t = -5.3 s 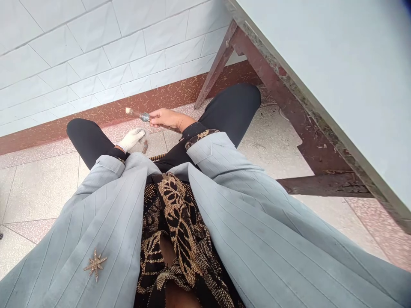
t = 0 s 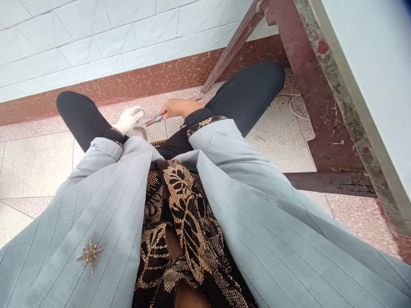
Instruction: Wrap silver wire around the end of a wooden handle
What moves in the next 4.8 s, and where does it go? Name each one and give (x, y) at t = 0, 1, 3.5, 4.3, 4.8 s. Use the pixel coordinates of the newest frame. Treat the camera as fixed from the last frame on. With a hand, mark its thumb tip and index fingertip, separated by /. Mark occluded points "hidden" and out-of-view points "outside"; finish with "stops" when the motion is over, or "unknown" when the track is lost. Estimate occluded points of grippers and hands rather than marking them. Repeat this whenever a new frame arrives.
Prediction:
silver wire: (157, 119) (153, 123) (157, 121) (155, 122) (149, 116)
left hand: (144, 114)/(143, 116) (149, 114)/(143, 116) (146, 119)/(145, 120) (148, 124)/(146, 126) (152, 114)/(146, 118)
right hand: (165, 119)/(162, 121) (157, 123)/(156, 124) (162, 124)/(162, 124) unknown

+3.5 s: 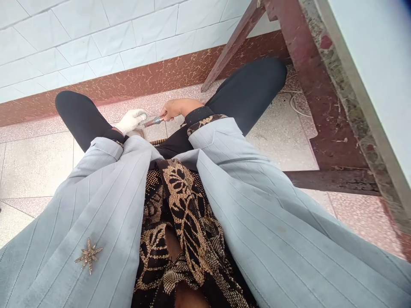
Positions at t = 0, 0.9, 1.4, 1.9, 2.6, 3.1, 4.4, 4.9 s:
wooden handle: (162, 117) (158, 116) (155, 115) (162, 121) (157, 88) (159, 123) (156, 92) (161, 123)
silver wire: (157, 120) (154, 121) (149, 115) (157, 123) (151, 84) (153, 125) (150, 88) (155, 126)
left hand: (146, 118)/(144, 119) (147, 123)/(145, 125) (152, 113)/(145, 117) (148, 117)/(144, 118) (154, 120)/(146, 123) (147, 113)/(142, 114) (150, 118)/(145, 121) (146, 118)/(144, 119)

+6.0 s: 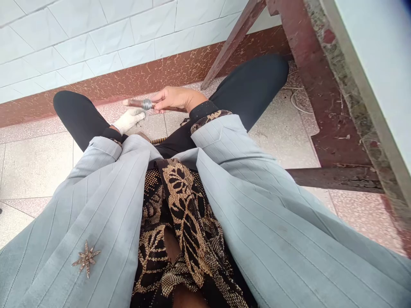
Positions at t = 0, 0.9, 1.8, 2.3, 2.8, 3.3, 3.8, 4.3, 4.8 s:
wooden handle: (154, 105) (157, 116) (158, 121) (161, 120) (159, 122) (162, 117) (162, 123) (157, 104) (162, 122)
silver wire: (147, 104) (150, 117) (152, 123) (156, 122) (154, 126) (157, 120) (157, 126) (151, 104) (157, 124)
left hand: (152, 114)/(145, 119) (149, 115)/(144, 118) (151, 117)/(145, 119) (151, 122)/(145, 124) (150, 118)/(145, 120) (149, 124)/(146, 125) (148, 122)/(145, 122) (150, 122)/(146, 123) (146, 123)/(146, 124)
right hand: (150, 109)/(147, 110) (153, 118)/(153, 120) (155, 127)/(156, 127) (159, 124)/(161, 123) (154, 126)/(158, 126) (160, 121)/(161, 120) (161, 127)/(161, 127) (158, 108)/(155, 110) (158, 127)/(163, 125)

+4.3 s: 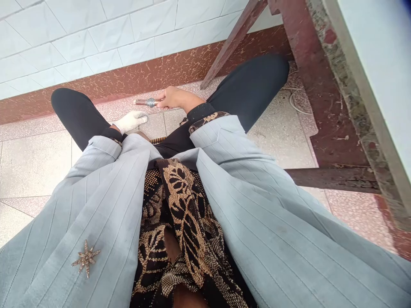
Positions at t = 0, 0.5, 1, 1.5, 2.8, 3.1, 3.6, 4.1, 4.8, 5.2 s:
wooden handle: (157, 103) (162, 121) (161, 85) (163, 118) (161, 120) (156, 89) (161, 119) (158, 91) (160, 118) (160, 117)
silver wire: (151, 103) (156, 123) (155, 81) (158, 121) (156, 123) (150, 86) (155, 122) (151, 88) (154, 121) (155, 86)
right hand: (158, 106)/(155, 108) (158, 126)/(162, 124) (158, 90)/(156, 92) (163, 123)/(164, 121) (159, 124)/(158, 124) (151, 96)/(149, 98) (157, 125)/(160, 123) (154, 96)/(153, 99) (159, 121)/(158, 122) unknown

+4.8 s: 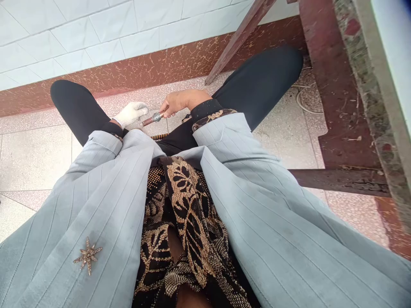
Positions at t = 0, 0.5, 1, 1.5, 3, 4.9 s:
wooden handle: (162, 114) (162, 113) (162, 111) (160, 94) (155, 109) (161, 116)
silver wire: (157, 116) (158, 80) (156, 114) (153, 93) (148, 110) (156, 119)
left hand: (147, 114)/(145, 114) (155, 116)/(150, 117) (145, 105)/(141, 107) (150, 121)/(150, 122) (144, 108)/(140, 108) (145, 114)/(144, 114)

